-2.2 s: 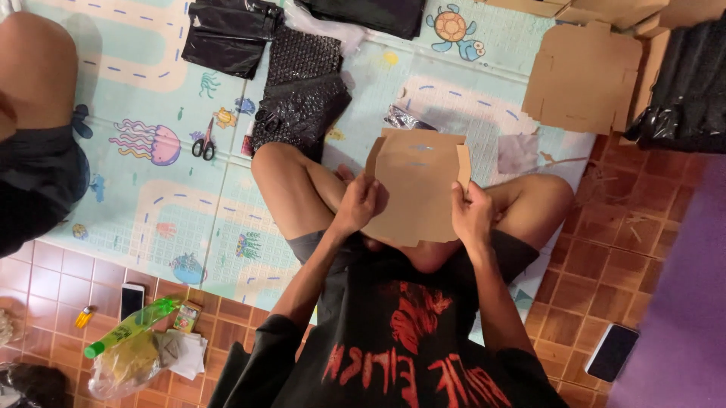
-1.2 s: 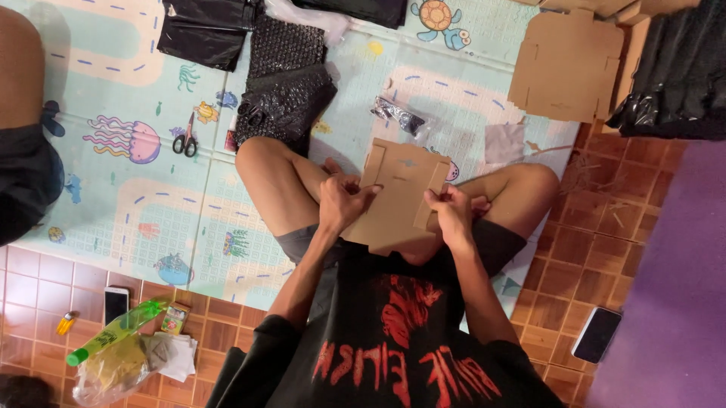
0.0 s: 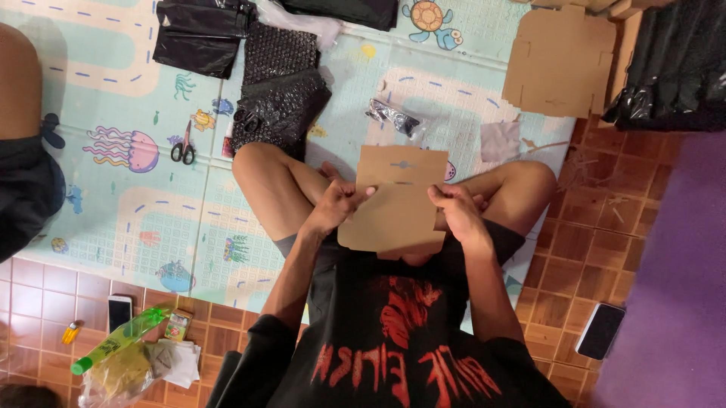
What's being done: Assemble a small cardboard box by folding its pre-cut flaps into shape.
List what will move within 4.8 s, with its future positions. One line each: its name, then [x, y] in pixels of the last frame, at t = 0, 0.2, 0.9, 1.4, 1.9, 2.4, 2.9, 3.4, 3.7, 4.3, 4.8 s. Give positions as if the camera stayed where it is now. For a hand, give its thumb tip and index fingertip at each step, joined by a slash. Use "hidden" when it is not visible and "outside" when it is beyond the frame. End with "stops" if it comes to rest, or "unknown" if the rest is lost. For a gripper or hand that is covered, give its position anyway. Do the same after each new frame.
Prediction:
brown pre-cut cardboard box blank: [396, 202] [392, 200] [391, 201] [397, 199] [394, 188] [401, 178] [409, 134] [388, 217] [398, 182] [410, 174] [413, 175]
left hand: [374, 191]/[359, 210] [369, 181]/[359, 202] [356, 186]/[356, 177] [375, 188]/[355, 174] [355, 172]/[358, 169] [332, 150]/[328, 139] [360, 166]/[365, 156] [353, 155]/[355, 151] [352, 143]/[360, 136] [388, 185]/[377, 177] [396, 180]/[385, 176]
right hand: [425, 185]/[430, 198] [414, 180]/[421, 193] [432, 186]/[432, 176] [413, 189]/[433, 182] [436, 164]/[430, 175] [441, 168]/[448, 164] [424, 189]/[429, 193] [486, 163]/[448, 163] [429, 188]/[434, 181] [430, 193]/[437, 174] [443, 185]/[449, 181]

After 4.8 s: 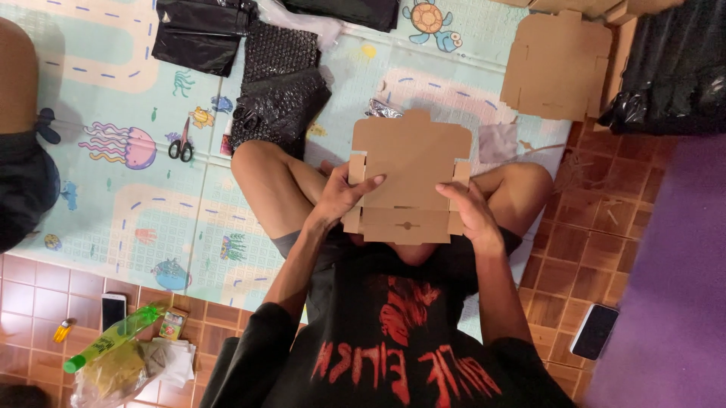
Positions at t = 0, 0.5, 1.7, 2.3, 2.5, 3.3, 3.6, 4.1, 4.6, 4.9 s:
brown pre-cut cardboard box blank: [408, 177] [407, 193] [394, 215] [394, 243] [392, 244] [382, 230] [380, 214] [392, 215] [390, 225] [400, 189]
left hand: [391, 181]/[381, 177] [385, 189]/[377, 185] [366, 192]/[368, 184] [365, 190]/[391, 194] [379, 190]/[394, 208] [370, 207]/[366, 192] [371, 178]/[372, 175] [377, 215]/[379, 196] [376, 214]/[377, 208] [389, 193]/[384, 190]
right hand: [438, 187]/[444, 183] [425, 196]/[436, 178] [470, 196]/[430, 166] [418, 236]/[398, 222] [409, 239]/[406, 233] [391, 223]/[392, 199] [398, 259]/[389, 193] [421, 196]/[414, 193] [406, 202]/[413, 183] [414, 199]/[416, 163]

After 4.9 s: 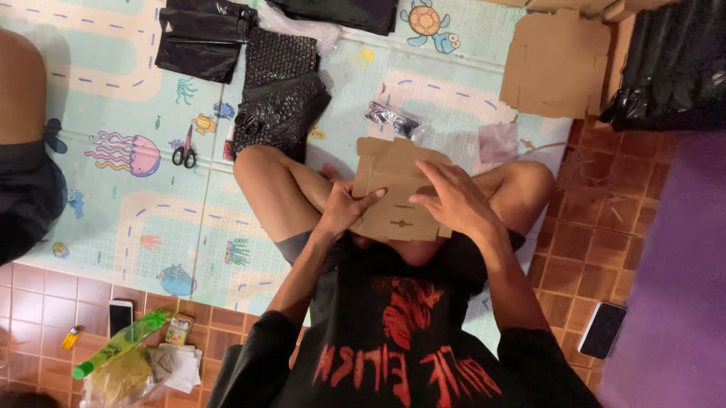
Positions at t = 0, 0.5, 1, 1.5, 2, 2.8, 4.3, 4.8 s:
brown pre-cut cardboard box blank: [399, 189] [398, 202] [397, 207] [394, 202] [401, 196] [399, 216] [393, 231] [393, 210]
left hand: [389, 194]/[384, 191] [389, 196]/[397, 173] [385, 189]/[384, 195] [375, 179]/[368, 192] [379, 184]/[371, 190] [381, 196]/[377, 183] [377, 204]/[378, 201] [384, 201]/[382, 186]
right hand: [414, 199]/[415, 164] [400, 199]/[403, 175] [407, 197]/[405, 194] [400, 196]/[398, 177] [435, 181]/[438, 164] [418, 199]/[424, 189] [408, 217]/[408, 195] [420, 188]/[424, 186]

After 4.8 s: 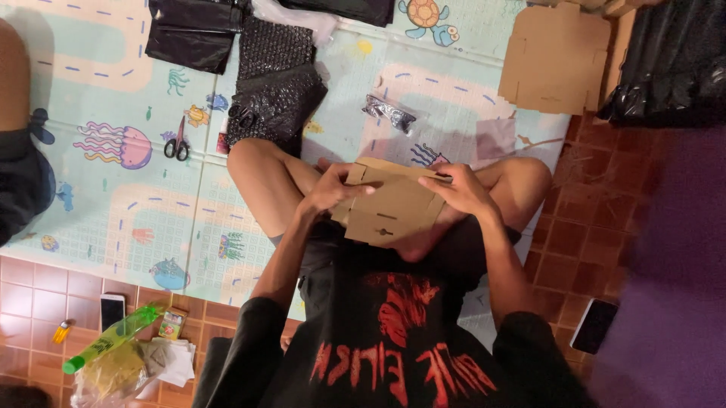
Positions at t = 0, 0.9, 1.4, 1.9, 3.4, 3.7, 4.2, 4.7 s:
left hand: [383, 194]/[381, 179] [380, 183]/[374, 178] [377, 182]/[369, 169] [380, 182]/[385, 154] [376, 176]/[363, 147] [376, 181]/[372, 168] [361, 188]/[368, 183] [362, 152]/[360, 147]
right hand: [419, 181]/[423, 180] [401, 181]/[407, 153] [393, 189]/[397, 172] [395, 187]/[400, 179] [421, 185]/[424, 166] [421, 180]/[416, 172] [410, 180]/[411, 176] [433, 163]/[424, 146]

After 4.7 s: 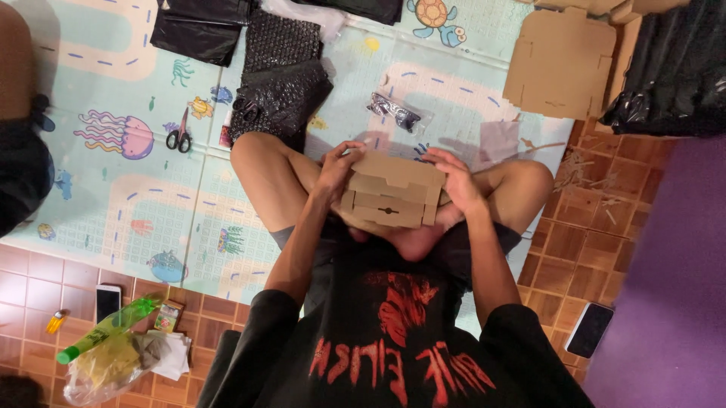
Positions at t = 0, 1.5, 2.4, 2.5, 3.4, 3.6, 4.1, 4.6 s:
left hand: [365, 151]/[364, 145] [378, 171]/[360, 168] [376, 148]/[370, 172] [378, 160]/[367, 176] [373, 149]/[360, 155] [380, 149]/[373, 150] [387, 165]/[384, 161] [379, 164]/[376, 160]
right hand: [436, 164]/[427, 146] [424, 172]/[429, 176] [438, 152]/[434, 154] [424, 164]/[428, 166] [436, 154]/[439, 154] [433, 165]/[433, 157] [407, 161]/[407, 139] [402, 162]/[405, 168]

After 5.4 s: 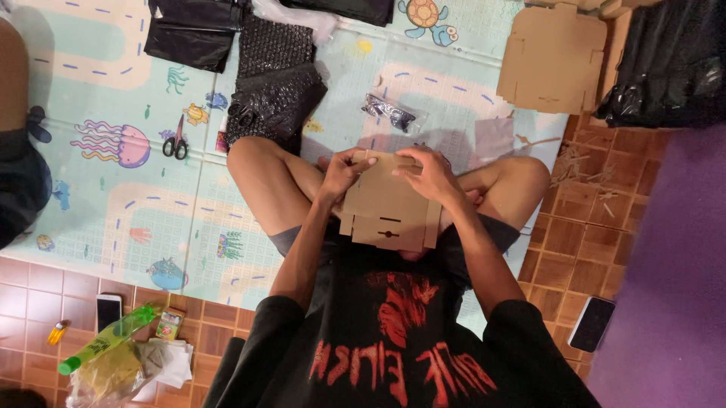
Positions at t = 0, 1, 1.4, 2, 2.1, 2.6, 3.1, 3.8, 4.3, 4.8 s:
brown pre-cut cardboard box blank: [390, 201] [384, 180] [399, 124] [392, 131] [405, 150] [410, 172] [406, 161] [407, 173] [394, 172] [405, 176]
left hand: [381, 162]/[378, 157] [342, 135]/[362, 126] [365, 141]/[360, 129] [367, 138]/[358, 122] [377, 148]/[369, 123] [388, 154]/[387, 135] [377, 147]/[368, 134] [381, 149]/[363, 126] [359, 127]/[365, 146] [388, 151]/[383, 143]
right hand: [394, 172]/[396, 154] [418, 143]/[419, 141] [440, 138]/[443, 138] [450, 151]/[444, 147] [482, 133]/[467, 128] [433, 152]/[441, 146] [445, 148]/[450, 134] [429, 143]/[435, 137] [430, 136]/[427, 151] [427, 149]/[426, 140]

